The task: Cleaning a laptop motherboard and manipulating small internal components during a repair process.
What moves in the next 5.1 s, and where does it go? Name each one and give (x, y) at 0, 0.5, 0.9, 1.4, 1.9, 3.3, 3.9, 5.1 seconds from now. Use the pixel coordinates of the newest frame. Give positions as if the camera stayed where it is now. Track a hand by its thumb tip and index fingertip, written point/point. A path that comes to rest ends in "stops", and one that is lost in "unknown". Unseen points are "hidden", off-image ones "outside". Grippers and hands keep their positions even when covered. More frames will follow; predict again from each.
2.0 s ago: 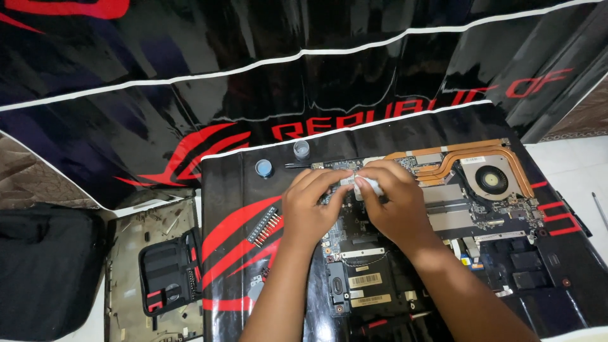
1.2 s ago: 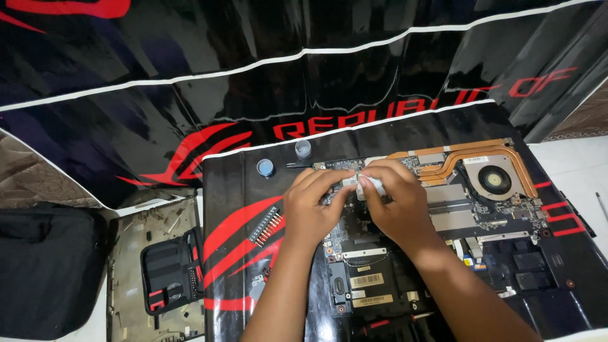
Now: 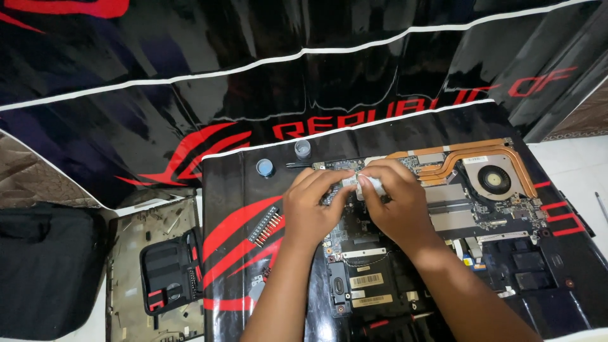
left hand: (353, 181)/(353, 172) (355, 184)/(354, 176) (353, 183)/(355, 176) (351, 181)/(349, 173) (353, 181)/(355, 175) (355, 183)/(355, 176) (355, 182)/(354, 175) (346, 187)/(321, 162)

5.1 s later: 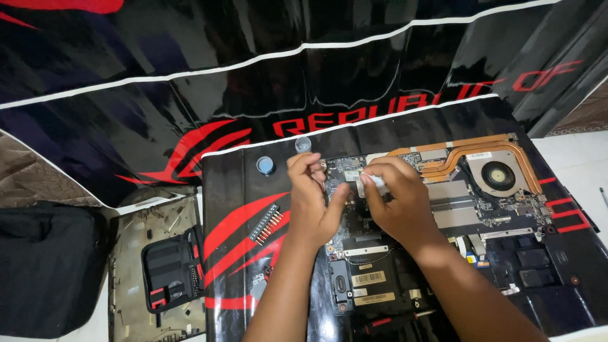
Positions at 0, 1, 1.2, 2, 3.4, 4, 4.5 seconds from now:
left hand: (345, 184)/(320, 159) (349, 176)/(353, 184) (350, 174)/(353, 184) (349, 174)/(351, 183) (347, 173)/(350, 180) (349, 174)/(352, 180) (354, 174)/(353, 162)

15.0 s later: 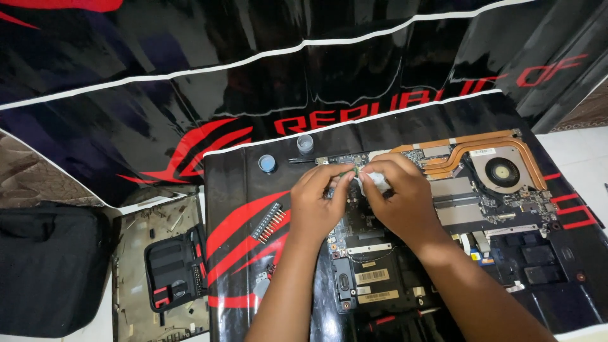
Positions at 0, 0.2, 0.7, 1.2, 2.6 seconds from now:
left hand: (351, 171)/(353, 166) (352, 172)/(354, 167) (352, 175)/(356, 173) (356, 177)/(357, 173) (357, 176)/(361, 176)

